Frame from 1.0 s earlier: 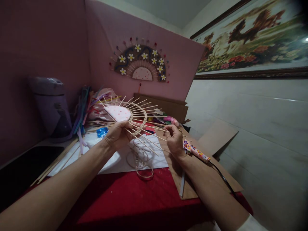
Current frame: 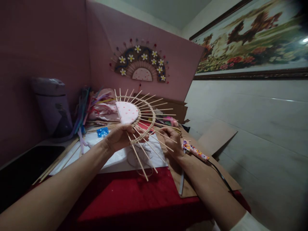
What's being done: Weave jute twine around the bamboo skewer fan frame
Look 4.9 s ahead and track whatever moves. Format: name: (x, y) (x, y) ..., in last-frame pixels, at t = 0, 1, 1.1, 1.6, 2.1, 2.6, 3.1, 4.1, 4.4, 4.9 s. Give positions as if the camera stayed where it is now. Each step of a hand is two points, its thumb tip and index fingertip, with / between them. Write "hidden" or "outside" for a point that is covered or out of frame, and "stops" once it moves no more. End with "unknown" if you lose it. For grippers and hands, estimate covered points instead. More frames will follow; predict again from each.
bamboo skewer fan frame with pink dotted center: (139, 121) (137, 117) (136, 117) (131, 116) (137, 119) (142, 120) stops
jute twine: (158, 130) (161, 128) (161, 128) (165, 126) (166, 127) (162, 130) (164, 128) (168, 125) stops
left hand: (134, 132)/(141, 131) (137, 136)/(146, 132) (136, 136)/(145, 131) (133, 133)/(139, 128) (133, 135)/(139, 131) (134, 138)/(147, 133) (136, 141)/(148, 136) stops
right hand: (161, 130)/(159, 132) (165, 128)/(163, 130) (165, 128)/(164, 129) (172, 125)/(173, 125) (172, 125)/(172, 126) (162, 129)/(161, 132) (165, 127)/(164, 130) (172, 125)/(171, 126) stops

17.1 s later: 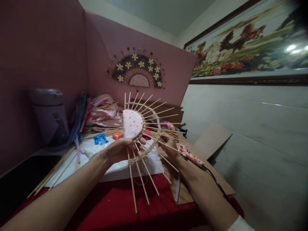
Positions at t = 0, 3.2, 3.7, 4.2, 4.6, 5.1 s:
bamboo skewer fan frame with pink dotted center: (141, 131) (141, 138) (134, 134) (130, 139) (125, 139) (128, 139)
jute twine: hidden hidden (152, 138) (155, 138) (159, 134) (160, 134)
left hand: (134, 149)/(145, 144) (137, 133)/(136, 133) (131, 131)/(131, 127) (128, 134)/(128, 127) (124, 134)/(124, 128) (127, 134)/(127, 128)

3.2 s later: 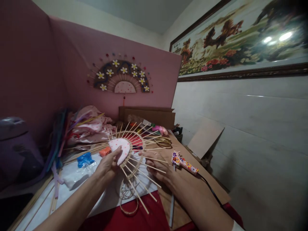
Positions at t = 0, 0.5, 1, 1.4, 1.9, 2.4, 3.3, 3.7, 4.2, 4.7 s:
bamboo skewer fan frame with pink dotted center: (130, 154) (120, 153) (116, 159) (111, 160) (114, 160) (122, 163) (118, 162) (116, 163) (115, 163) (119, 169)
jute twine: hidden (140, 155) (144, 153) (149, 148) (150, 147) (147, 151) (149, 147) (152, 146) (153, 145) (148, 149)
left hand: (124, 150)/(124, 150) (116, 151)/(117, 145) (113, 155)/(114, 145) (109, 155)/(109, 146) (111, 156)/(113, 146) (117, 159)/(119, 149) (114, 157)/(116, 149) (114, 158)/(116, 150) (113, 158)/(115, 151) (116, 164)/(120, 153)

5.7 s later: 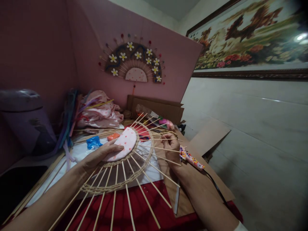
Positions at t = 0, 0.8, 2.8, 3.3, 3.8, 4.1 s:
bamboo skewer fan frame with pink dotted center: (127, 153) (126, 153) (137, 139) (115, 78) (131, 100) (144, 112)
jute twine: (160, 137) (165, 135) hidden (149, 133) hidden hidden
left hand: (126, 148)/(127, 139) (127, 149)/(128, 141) (128, 129)/(137, 127) (92, 75)/(104, 68) (134, 113)/(131, 108) (149, 135)/(149, 133)
right hand: (164, 137)/(164, 138) (172, 133)/(171, 134) unknown

